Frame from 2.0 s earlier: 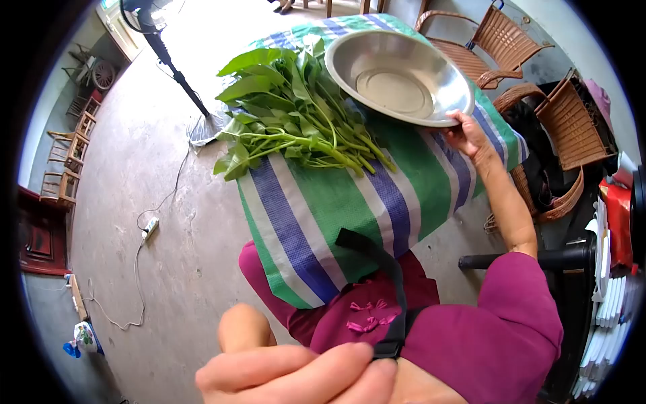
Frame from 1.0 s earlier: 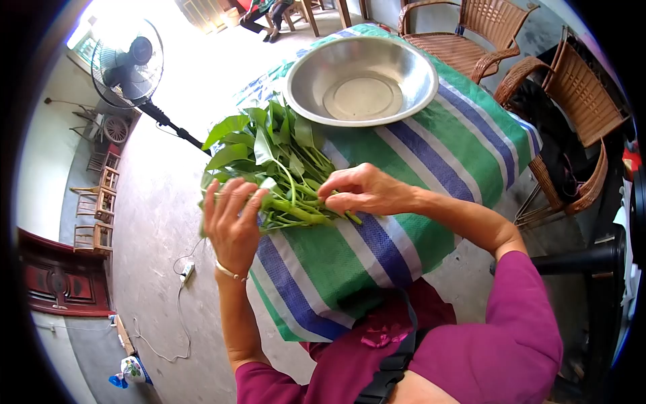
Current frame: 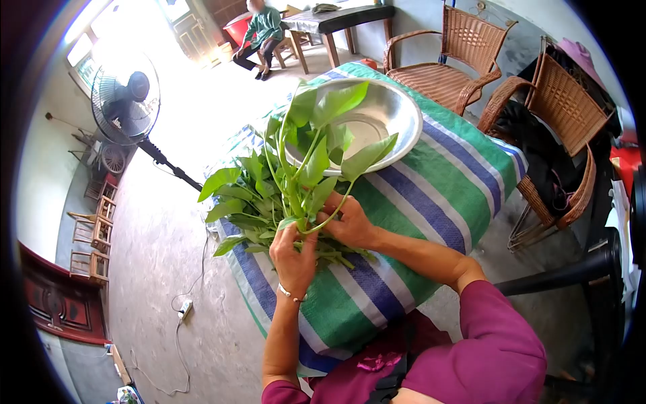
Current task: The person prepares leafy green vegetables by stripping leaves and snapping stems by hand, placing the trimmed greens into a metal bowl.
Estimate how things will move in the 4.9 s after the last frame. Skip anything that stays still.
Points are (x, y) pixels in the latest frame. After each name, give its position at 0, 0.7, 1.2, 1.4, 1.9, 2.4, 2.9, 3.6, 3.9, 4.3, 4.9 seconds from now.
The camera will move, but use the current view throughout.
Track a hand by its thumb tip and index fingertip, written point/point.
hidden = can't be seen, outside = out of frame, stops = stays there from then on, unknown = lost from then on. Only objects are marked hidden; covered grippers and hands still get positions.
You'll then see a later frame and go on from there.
thick leafy green stalk: (298, 167) (264, 154) (275, 150) (271, 151) (307, 159) (309, 156) (309, 161) (259, 155) (254, 154) (262, 164) (297, 136)
single green leaf: hidden hidden (324, 140) (327, 143) (432, 117) (396, 170) (395, 152) (393, 131) (368, 134) stops
left hand: (316, 228)/(306, 224) (261, 205)/(269, 197) (276, 204)/(285, 198) (271, 205)/(281, 199) (302, 209)/(312, 208) (295, 207)/(312, 197) (302, 209)/(312, 205) (240, 216)/(253, 202) (234, 214)/(250, 199) (242, 210)/(254, 197) (268, 217)/(280, 200)
right hand: (316, 214)/(306, 192) (323, 149)/(321, 141) (320, 167)/(313, 159) (322, 168)/(315, 162) (437, 102)/(429, 92) (314, 202)/(314, 194) (336, 159)/(340, 158) (404, 99)/(396, 100) (341, 123)/(340, 105) (348, 175)/(341, 164) (289, 228)/(285, 203)

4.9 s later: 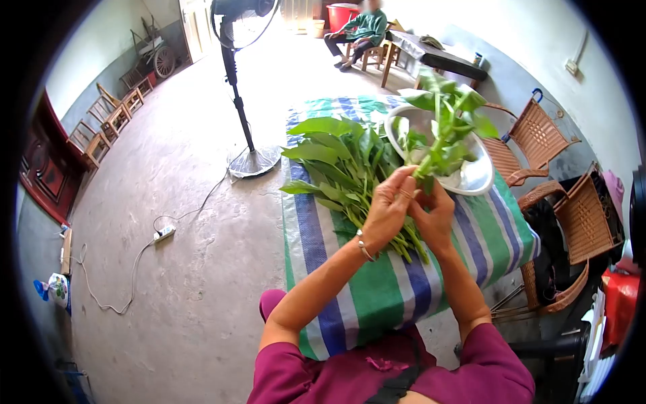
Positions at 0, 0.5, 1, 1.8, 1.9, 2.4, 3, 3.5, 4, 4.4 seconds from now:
thick leafy green stalk: (442, 136) (425, 102) (472, 57) (541, 85) (527, 78) (375, 29) (433, 69) (475, 183) (394, 240) (393, 242)
left hand: (415, 179)/(425, 172) (390, 156)/(396, 134) (335, 116)/(341, 114) (222, 176)/(226, 176) (220, 187)/(221, 188) (188, 143)/(185, 150) (269, 71)/(269, 73) (307, 76)/(309, 80) (340, 74)/(339, 77) (355, 97)/(374, 106)
right hand: (405, 199)/(413, 177) (407, 154)/(415, 138) (452, 91)/(459, 85) (517, 108)/(522, 106) (498, 106)/(505, 105) (315, 56)/(329, 57) (374, 85)/(384, 82) (402, 168)/(411, 177) (365, 194)/(357, 228) (375, 190)/(349, 232)

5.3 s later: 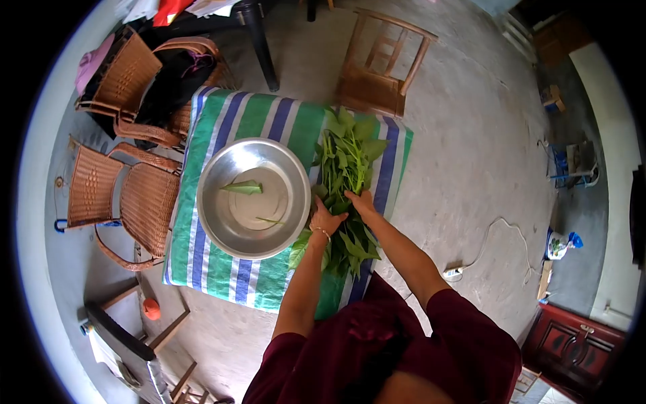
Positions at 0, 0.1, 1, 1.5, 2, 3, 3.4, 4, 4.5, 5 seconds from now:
bunch of leafy greens: (341, 207) (344, 207) (335, 256) (280, 290) (225, 267) (236, 263) stops
thick leafy green stalk: (348, 151) (352, 153) (305, 218) (245, 271) (183, 266) (214, 322) (282, 349) (330, 341) stops
left hand: (345, 215)/(313, 194) (349, 216)/(323, 197) (333, 311)/(313, 278) (293, 353)/(278, 320) (217, 292)/(221, 281) (216, 344)/(225, 324) (259, 368)/(269, 356) (298, 360)/(306, 352) (302, 353)/(309, 345) (306, 357)/(312, 348)
right hand: (346, 191)/(353, 190) (351, 193)/(352, 194) (339, 270)/(338, 258) (286, 323)/(282, 300) (195, 289)/(197, 276) (207, 348)/(216, 339) (313, 372)/(324, 370) (376, 390)/(384, 394) (384, 393)/(392, 395) (384, 397)/(392, 399)

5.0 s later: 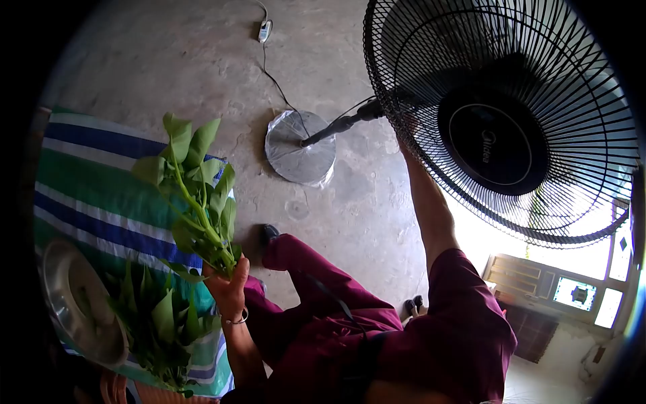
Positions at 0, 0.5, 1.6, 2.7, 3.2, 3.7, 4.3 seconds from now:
thick leafy green stalk: (197, 204) (190, 216) outside outside outside outside outside
left hand: (244, 260)/(225, 244) (243, 271)/(224, 256) outside outside outside outside outside
right hand: (398, 116)/(407, 107) (399, 118)/(406, 110) outside (314, 358)/(308, 339) (254, 393)/(250, 385) (332, 369)/(343, 351) outside

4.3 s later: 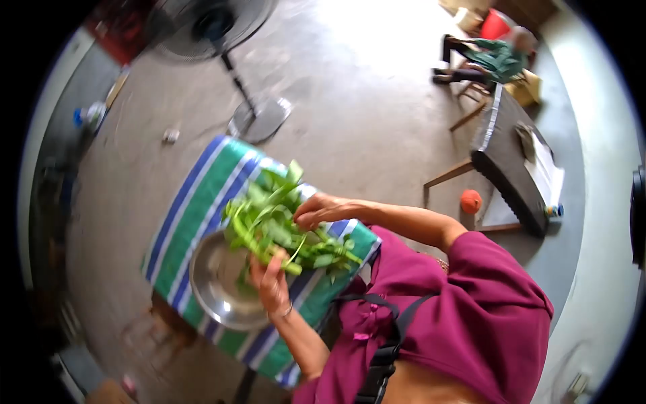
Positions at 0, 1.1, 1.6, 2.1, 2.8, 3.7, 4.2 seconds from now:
thick leafy green stalk: (257, 230) (298, 200) (309, 211) (328, 228) (367, 241) (376, 242) (384, 273)
handful of green leaves: hidden hidden hidden hidden hidden (404, 263) (424, 267)
left hand: (278, 257)/(260, 237) (311, 220)/(311, 208) (316, 229)/(305, 211) (333, 245)/(299, 239) (350, 271)/(346, 269) (362, 271)/(354, 267) (362, 288)/(361, 286)
right hand: (299, 221)/(297, 223) (335, 215)/(330, 211) (328, 224)/(317, 221) (343, 244)/(340, 243) (357, 276)/(359, 272) (386, 250)/(381, 250) (392, 271)/(387, 267)

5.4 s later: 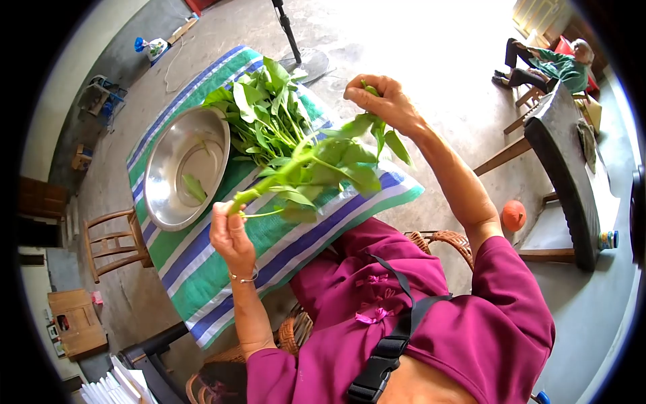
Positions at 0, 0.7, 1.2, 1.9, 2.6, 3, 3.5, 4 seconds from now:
thick leafy green stalk: (298, 167) (229, 148) (234, 141) (262, 139) (242, 143) (155, 132) (153, 174) (148, 179)
handful of green leaves: (389, 133) (362, 199) (329, 221) (346, 239) (327, 234) (356, 161) (363, 166) (346, 182)
left hand: (236, 209)/(239, 203) (210, 223)/(225, 225) (226, 220)/(237, 226) (264, 204)/(263, 211) (243, 202)/(242, 213) (225, 210)/(224, 228) (223, 221)/(224, 235) (224, 224)/(226, 239)
right hand: (347, 92)/(346, 98) (370, 189)/(364, 180) (288, 209)/(287, 204) (316, 196)/(309, 211) (306, 195)/(303, 201) (360, 119)/(352, 121) (366, 200)/(355, 198) (354, 214)/(345, 215)

